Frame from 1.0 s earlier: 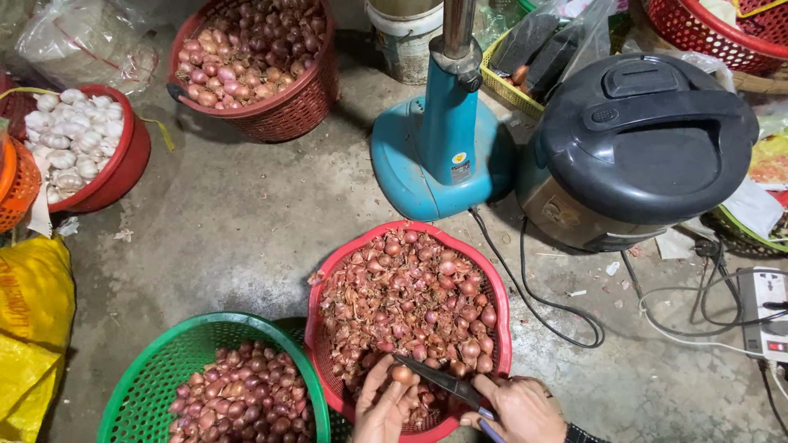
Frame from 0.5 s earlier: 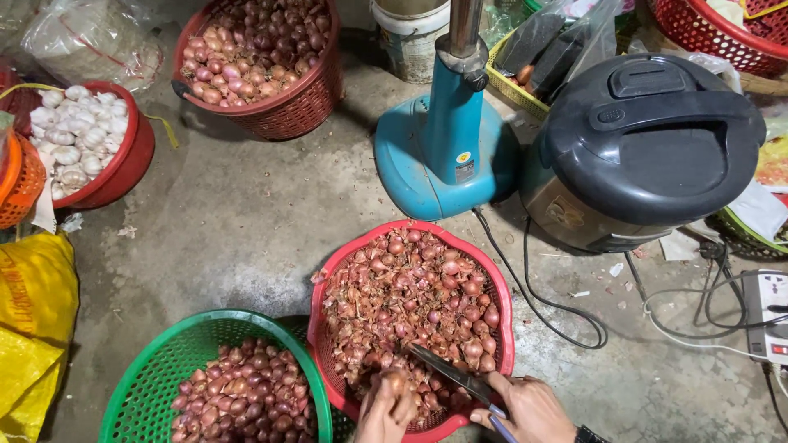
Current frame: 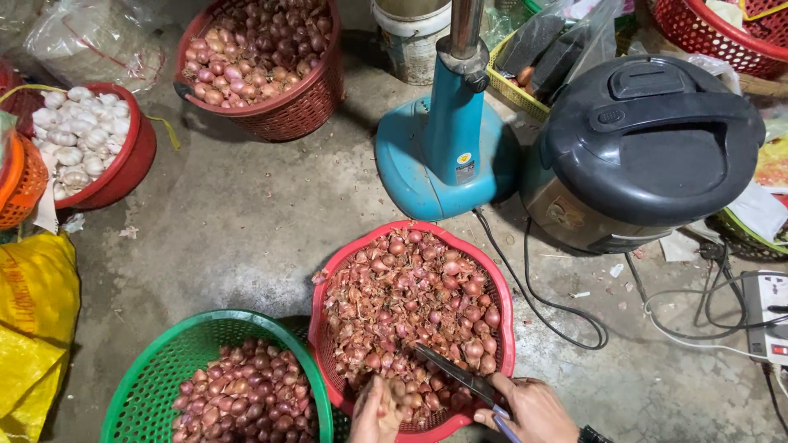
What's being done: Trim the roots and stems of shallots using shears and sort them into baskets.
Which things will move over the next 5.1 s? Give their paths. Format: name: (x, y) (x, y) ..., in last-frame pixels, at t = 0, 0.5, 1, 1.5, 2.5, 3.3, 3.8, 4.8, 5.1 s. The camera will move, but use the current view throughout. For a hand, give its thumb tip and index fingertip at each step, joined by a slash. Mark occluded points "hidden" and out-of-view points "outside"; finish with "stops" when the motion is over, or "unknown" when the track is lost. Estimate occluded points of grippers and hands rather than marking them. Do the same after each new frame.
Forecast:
shears with purple handles: (478, 385) (480, 385) (480, 388) (477, 392) (463, 395) (491, 389) stops
reddish shallot: (394, 390) (391, 386) (387, 393) (387, 404) (419, 394) (376, 391) (386, 391) stops
left hand: (376, 383)/(390, 401) (392, 390)/(397, 361) (370, 382)/(389, 405) (378, 383)/(396, 408) (425, 402)/(428, 388) (375, 382)/(390, 376) (386, 383)/(393, 401) (397, 394)/(399, 374) (387, 385)/(400, 384)
right hand: (473, 415)/(497, 397) (474, 414)/(498, 399) (475, 415)/(500, 400) (472, 422)/(497, 403) (461, 425)/(481, 395) (481, 410)/(505, 397) stops

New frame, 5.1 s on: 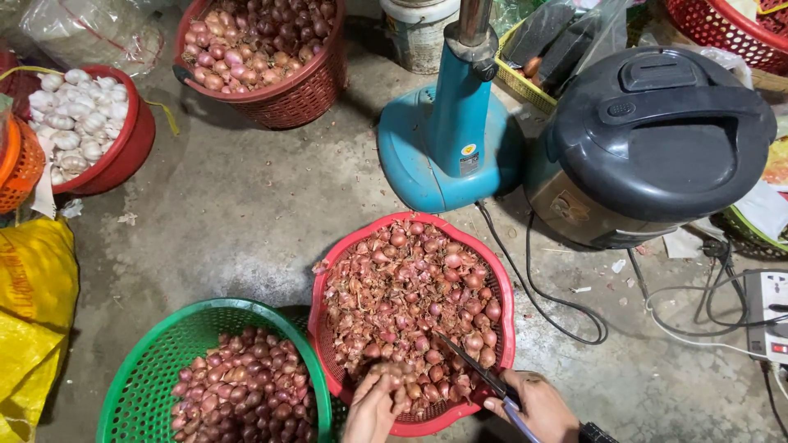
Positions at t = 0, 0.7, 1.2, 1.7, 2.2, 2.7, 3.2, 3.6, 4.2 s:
reddish shallot: (390, 380) (382, 389) (380, 394) (385, 380) (377, 382) (384, 378) hidden hidden hidden
left hand: (388, 377)/(400, 377) (374, 370)/(395, 398) (369, 370)/(403, 383) (384, 369)/(401, 378) (380, 382)/(391, 365) (384, 383)/(390, 358) (271, 376)/(268, 376) (390, 358)/(401, 341) (385, 354)/(397, 346)

